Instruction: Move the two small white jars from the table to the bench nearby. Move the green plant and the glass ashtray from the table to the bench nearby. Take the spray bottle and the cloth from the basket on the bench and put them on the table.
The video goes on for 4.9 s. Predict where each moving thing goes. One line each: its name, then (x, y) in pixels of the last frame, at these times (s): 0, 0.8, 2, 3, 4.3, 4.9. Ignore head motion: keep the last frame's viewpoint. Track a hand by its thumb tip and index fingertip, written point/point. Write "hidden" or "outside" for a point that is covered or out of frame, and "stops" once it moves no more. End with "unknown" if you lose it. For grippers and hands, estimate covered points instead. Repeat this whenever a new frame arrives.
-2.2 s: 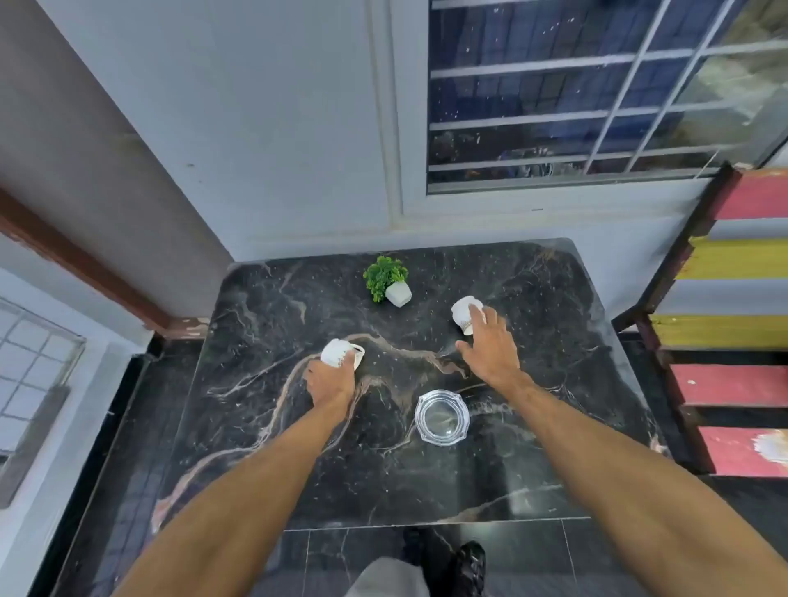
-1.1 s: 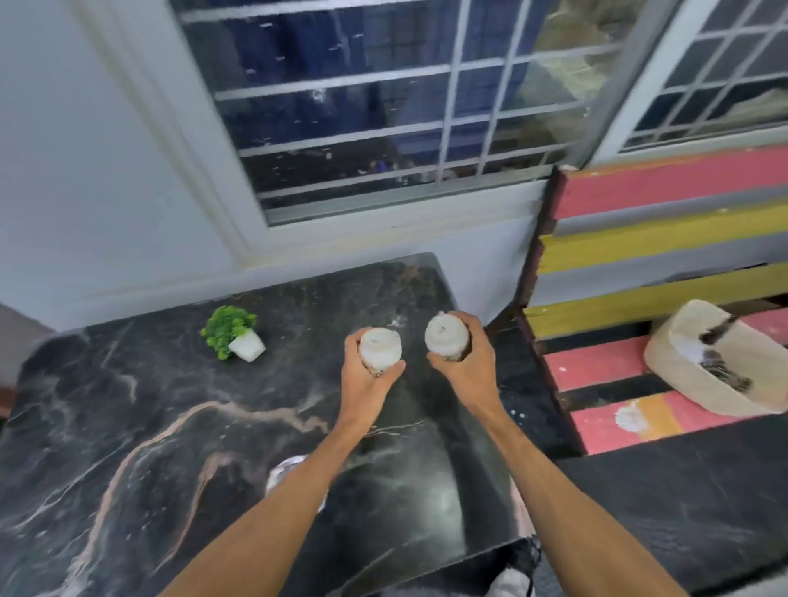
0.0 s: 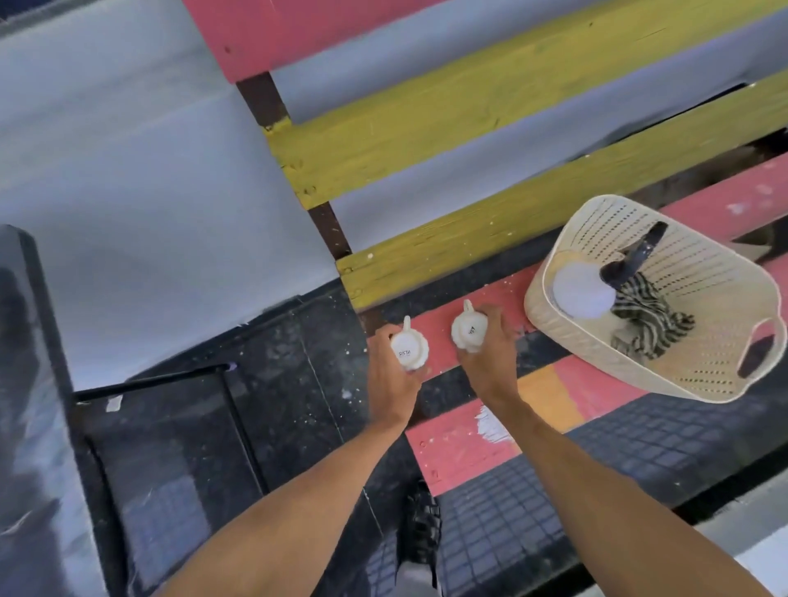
green plant in white pot: outside outside outside outside (469, 450) (471, 454)
clear glass ashtray: outside outside outside outside (525, 418) (530, 419)
left hand: (434, 363)/(404, 334) (34, 594)/(3, 529) outside outside (488, 488)/(451, 431) (591, 401)/(571, 322)
right hand: (459, 352)/(476, 313) (127, 565)/(144, 495) outside outside (544, 428)/(566, 415) (714, 423)/(737, 390)

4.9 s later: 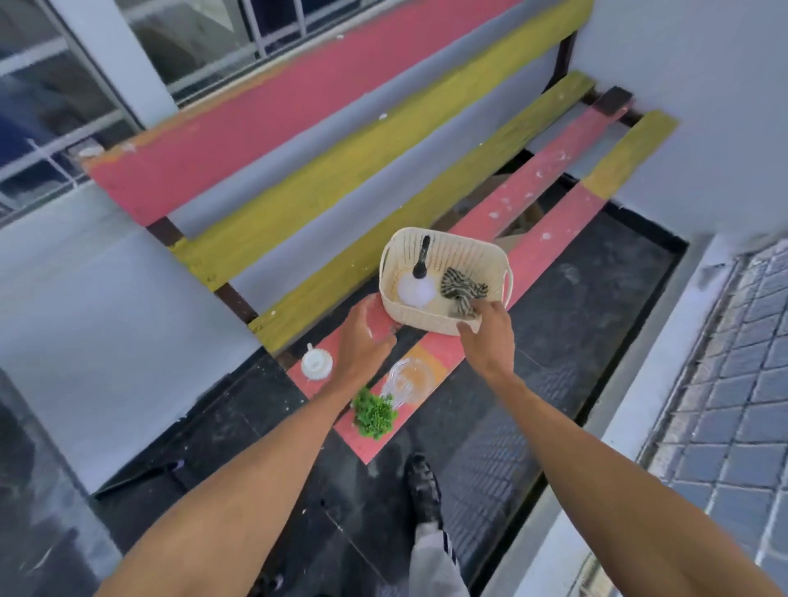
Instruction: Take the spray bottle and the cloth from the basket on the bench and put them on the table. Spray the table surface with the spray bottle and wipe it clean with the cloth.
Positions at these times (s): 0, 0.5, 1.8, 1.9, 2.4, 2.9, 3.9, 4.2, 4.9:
white spray bottle with black nozzle: (417, 283) (424, 277) (6, 572) outside outside outside outside outside outside
black and white striped cloth: (463, 292) (455, 283) (123, 442) (27, 515) outside outside outside outside outside
left hand: (400, 333)/(379, 297) (434, 283)/(410, 252) outside outside outside outside outside outside outside
right hand: (464, 323)/(470, 304) (456, 301)/(465, 267) (154, 461)/(131, 420) (62, 527)/(40, 484) outside outside outside outside outside

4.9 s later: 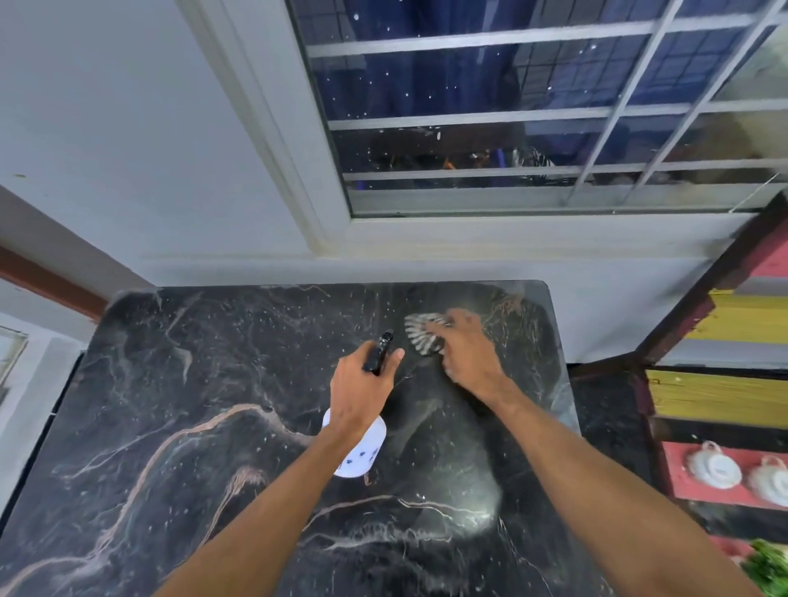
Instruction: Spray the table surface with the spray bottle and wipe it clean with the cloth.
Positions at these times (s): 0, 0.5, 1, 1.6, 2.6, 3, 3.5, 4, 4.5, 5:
white spray bottle with black nozzle: (359, 436) (345, 431) (194, 442) (43, 470) outside (60, 518) (327, 480) (397, 428) (376, 403) (344, 447)
black and white striped cloth: (427, 332) (471, 310) (339, 320) (186, 327) (135, 328) (221, 374) (461, 352) (535, 310) (481, 283) (477, 334)
left hand: (398, 349)/(388, 362) (389, 346)/(370, 372) (250, 355)/(223, 377) (84, 375)/(81, 395) (30, 398)/(6, 423) (112, 416)/(91, 441) (387, 392)/(359, 411) (451, 347)/(429, 366) (427, 324)/(403, 342) (400, 362)/(374, 381)
right hand: (456, 350)/(431, 324) (486, 330)/(478, 303) (350, 342)/(342, 321) (198, 343)/(192, 326) (155, 344)/(137, 324) (242, 392)/(221, 371) (476, 373)/(467, 344) (538, 339)/(542, 312) (494, 306)/(486, 273) (492, 368)/(485, 333)

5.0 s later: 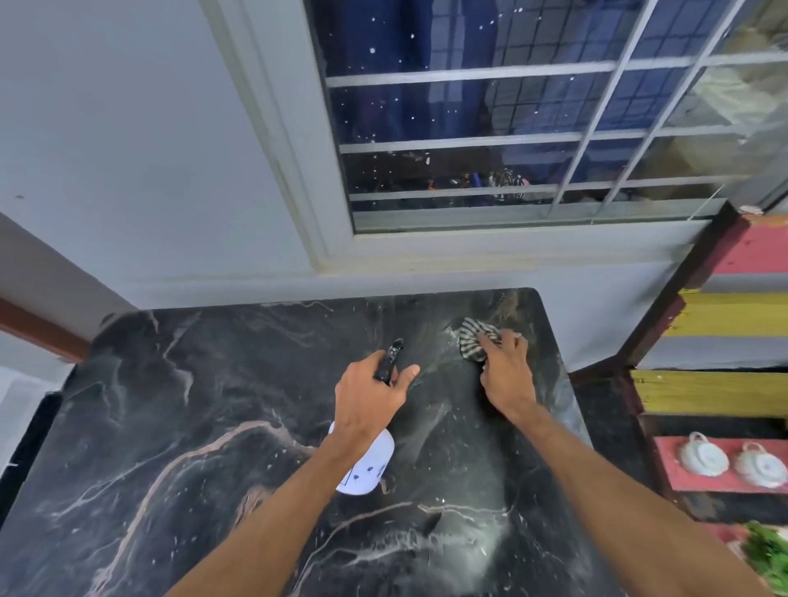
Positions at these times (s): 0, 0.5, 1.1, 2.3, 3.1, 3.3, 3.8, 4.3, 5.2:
white spray bottle with black nozzle: (366, 452) (226, 569) outside outside outside outside outside outside outside
black and white striped cloth: (478, 340) (380, 380) (197, 423) outside outside outside outside (293, 556) (250, 551)
left hand: (416, 364)/(391, 384) (279, 447)/(263, 467) (37, 560)/outside outside outside outside outside outside outside
right hand: (495, 372)/(485, 339) (393, 414)/(385, 386) (211, 450)/(206, 426) outside outside outside outside (331, 578)/(301, 550) (282, 584)/(256, 550)

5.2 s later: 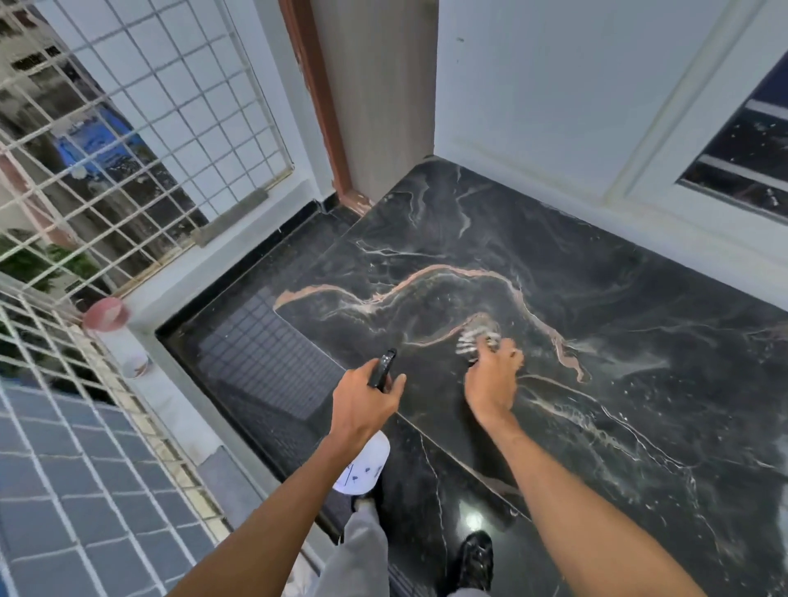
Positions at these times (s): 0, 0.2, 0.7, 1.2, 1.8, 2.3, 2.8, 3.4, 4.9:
white spray bottle with black nozzle: (363, 454) (339, 391) (305, 306) (312, 262) (325, 252) (343, 258) (416, 254) (402, 209) (583, 289)
black and white striped cloth: (478, 340) (425, 311) (397, 247) (402, 235) (384, 204) (428, 196) (538, 222) (493, 195) (749, 290)
left hand: (403, 375)/(387, 391) (381, 325)/(365, 337) (349, 253)/(333, 262) (355, 217)/(341, 225) (365, 213)/(351, 218) (380, 214)/(369, 222) (461, 216)/(448, 220) (453, 178)/(442, 182) (636, 255)/(622, 258)
right hand: (487, 372)/(479, 343) (440, 336)/(429, 310) (407, 271)/(400, 247) (419, 250)/(407, 231) (399, 219)/(383, 201) (438, 215)/(429, 193) (542, 236)/(543, 219) (498, 215)/(499, 191) (745, 304)/(773, 288)

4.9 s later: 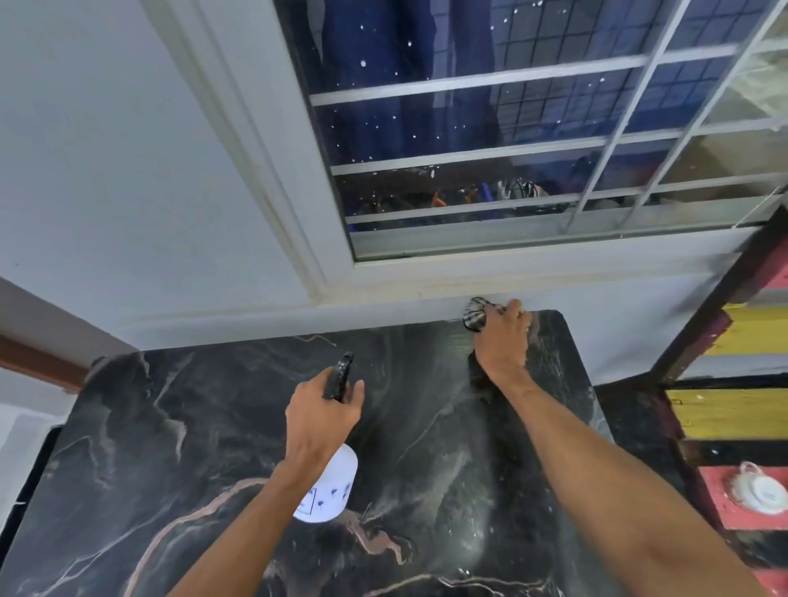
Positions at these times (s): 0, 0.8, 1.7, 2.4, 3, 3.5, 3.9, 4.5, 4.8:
white spray bottle with black nozzle: (327, 475) (409, 533) outside outside outside outside outside outside outside
black and white striped cloth: (481, 315) (548, 401) (317, 493) outside outside outside (554, 574) (424, 514) (469, 535)
left hand: (359, 382)/(346, 401) (457, 434)/(438, 452) outside outside outside outside outside (348, 576)/outside (400, 549)/(385, 581)
right hand: (487, 331)/(495, 302) (572, 438)/(551, 401) (337, 540)/(317, 495) outside outside outside outside/(553, 574) (460, 552)/(426, 507) (507, 564)/(470, 522)

